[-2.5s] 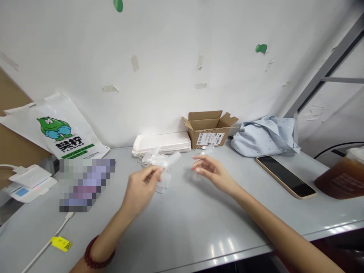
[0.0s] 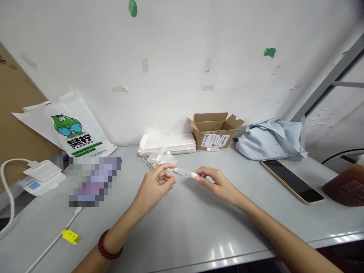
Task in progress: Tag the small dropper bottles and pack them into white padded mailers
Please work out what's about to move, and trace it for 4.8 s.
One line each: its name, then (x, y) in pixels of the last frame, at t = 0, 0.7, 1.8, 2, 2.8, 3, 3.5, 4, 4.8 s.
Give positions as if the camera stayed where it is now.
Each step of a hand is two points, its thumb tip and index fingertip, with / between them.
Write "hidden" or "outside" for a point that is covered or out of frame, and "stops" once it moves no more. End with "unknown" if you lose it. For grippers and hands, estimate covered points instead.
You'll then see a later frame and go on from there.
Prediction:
small translucent dropper bottle with white cap: (196, 176) (195, 184) (195, 183) (195, 183) (193, 184) (192, 183) (192, 181) (193, 179) (183, 189)
left hand: (176, 178)/(176, 168) (184, 183)/(186, 190) (183, 180)/(185, 187) (184, 181)/(185, 188) (185, 184)/(184, 193) (185, 181)/(184, 189) (181, 178)/(180, 186) (169, 174)/(171, 167) (175, 173)/(174, 167)
right hand: (195, 177)/(192, 180) (194, 184)/(189, 188) (194, 184)/(190, 188) (194, 185)/(190, 189) (191, 186)/(185, 189) (191, 183)/(184, 185) (191, 184)/(181, 185) (191, 180)/(189, 179) (201, 165)/(197, 164)

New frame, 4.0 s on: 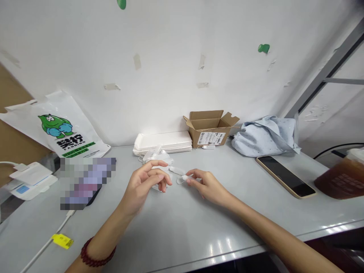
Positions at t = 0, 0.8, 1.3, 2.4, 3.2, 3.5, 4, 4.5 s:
small translucent dropper bottle with white cap: (187, 178) (177, 188) stops
small translucent dropper bottle with white cap: (209, 147) (209, 147) (208, 147) (189, 172) (190, 175) (189, 175) (189, 177) (188, 181)
left hand: (164, 173)/(166, 167) (170, 172)/(169, 166) (149, 156)/(163, 153) (174, 175)/(175, 170) (177, 177)/(181, 181) (176, 177)/(181, 182) (177, 178)/(179, 186) (179, 182)/(180, 192)
right hand: (187, 178)/(185, 177) (197, 164)/(193, 162) (212, 154)/(210, 147) (194, 170)/(191, 172) (194, 168)/(193, 176) (194, 169)/(193, 176) (193, 171)/(192, 179) (192, 174)/(191, 187)

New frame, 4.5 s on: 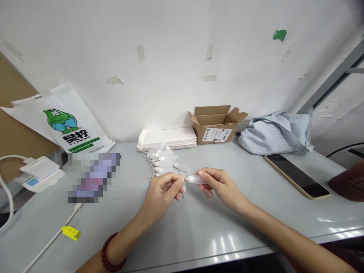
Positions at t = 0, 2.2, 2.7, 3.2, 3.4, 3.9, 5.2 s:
small translucent dropper bottle with white cap: (195, 179) (182, 175) (187, 172) stops
white padded mailer: (168, 136) (168, 136) (164, 135) (162, 127) (161, 136) (195, 160) (220, 171)
right hand: (198, 172)/(197, 184) (184, 167)/(186, 158) (187, 136)/(186, 138) (189, 133)/(186, 134) (192, 149)/(187, 149) (190, 172)/(188, 152) (193, 192)/(184, 168)

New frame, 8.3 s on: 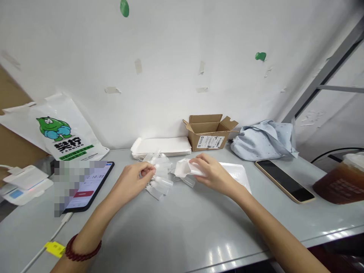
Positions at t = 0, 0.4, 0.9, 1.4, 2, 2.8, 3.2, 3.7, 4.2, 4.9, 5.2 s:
small translucent dropper bottle with white cap: (164, 182) (164, 182) (167, 190) (173, 195) (176, 189) (176, 184) (173, 174) (175, 176) hidden hidden hidden
white padded mailer: (213, 174) (214, 176) (214, 177) (213, 177) (215, 177) (215, 177) (213, 177) (209, 179) (220, 165) (218, 167) (218, 167)
left hand: (155, 170)/(155, 175) (156, 178)/(154, 183) (157, 181)/(155, 187) (163, 186)/(158, 193) (164, 185)/(160, 195) (168, 180)/(167, 184) (163, 171)/(163, 172) (172, 177)/(174, 180) (174, 182)/(179, 181) (189, 198)/(185, 186) (187, 195)/(186, 185)
right hand: (196, 175)/(189, 164) (195, 177)/(188, 168) (195, 177)/(189, 167) (195, 178)/(188, 167) (195, 176)/(189, 166) (196, 176)/(190, 167) (195, 178)/(188, 167) (193, 184)/(182, 173) (204, 161)/(200, 152) (202, 166)/(197, 155) (201, 166)/(196, 156)

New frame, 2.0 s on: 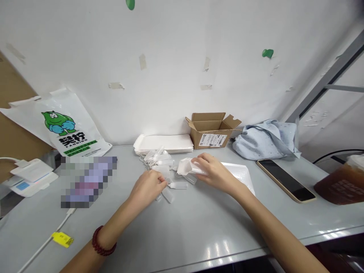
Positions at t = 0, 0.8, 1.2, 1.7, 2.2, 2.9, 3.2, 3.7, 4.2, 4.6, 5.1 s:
small translucent dropper bottle with white cap: (191, 179) (191, 179) (191, 179) (191, 179) (191, 179) (191, 182) (192, 181) (180, 172) (179, 174) hidden hidden
small translucent dropper bottle with white cap: (179, 185) (179, 180) (177, 170) (179, 173) hidden hidden hidden hidden hidden hidden hidden
white padded mailer: (217, 174) (217, 174) (215, 174) (211, 176) (222, 163) (220, 165) (220, 165) (219, 168) (212, 173) (211, 177) (209, 173)
left hand: (166, 181)/(162, 191) (170, 177)/(170, 180) (166, 167)/(166, 169) (175, 174)/(177, 176) (176, 179)/(181, 177) (190, 195)/(187, 183) (189, 191)/(188, 182) (168, 170)/(172, 171) (168, 171)/(175, 172) (175, 178)/(181, 179) (167, 170)/(170, 166)
right hand: (197, 173)/(191, 164) (198, 173)/(192, 164) (197, 175)/(190, 165) (195, 181)/(185, 170) (206, 159)/(203, 150) (204, 163)/(199, 153) (204, 164)/(199, 153) (202, 167)/(196, 157) (196, 176)/(188, 166) (194, 183)/(183, 173) (198, 177)/(188, 167)

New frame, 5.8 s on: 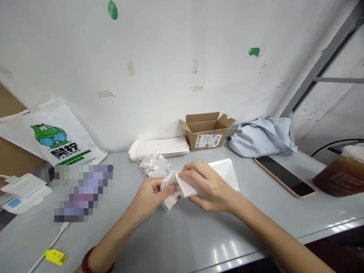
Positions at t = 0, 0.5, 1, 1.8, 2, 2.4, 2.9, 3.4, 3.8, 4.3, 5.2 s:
white padded mailer: (203, 180) (195, 188) (199, 174) (222, 187) (219, 185) (224, 192) (230, 182) (228, 181) (227, 181) (211, 161) (208, 158)
left hand: (178, 186)/(176, 197) (174, 185)/(172, 191) (159, 168)/(169, 178) (189, 191)/(195, 194) (195, 200)/(200, 199) (196, 205)/(201, 194) (200, 213)/(202, 195) (198, 213)/(204, 212) (194, 207)/(200, 208) (190, 202)/(196, 200) (181, 189)/(186, 188)
right hand: (191, 191)/(179, 179) (182, 195)/(171, 180) (192, 176)/(180, 172) (188, 175)/(184, 174) (188, 175)/(186, 176) (188, 179)/(190, 181) (196, 165)/(197, 167) (199, 177)/(196, 162) (220, 187)/(208, 179) (208, 166)/(194, 164) (193, 161)/(185, 154)

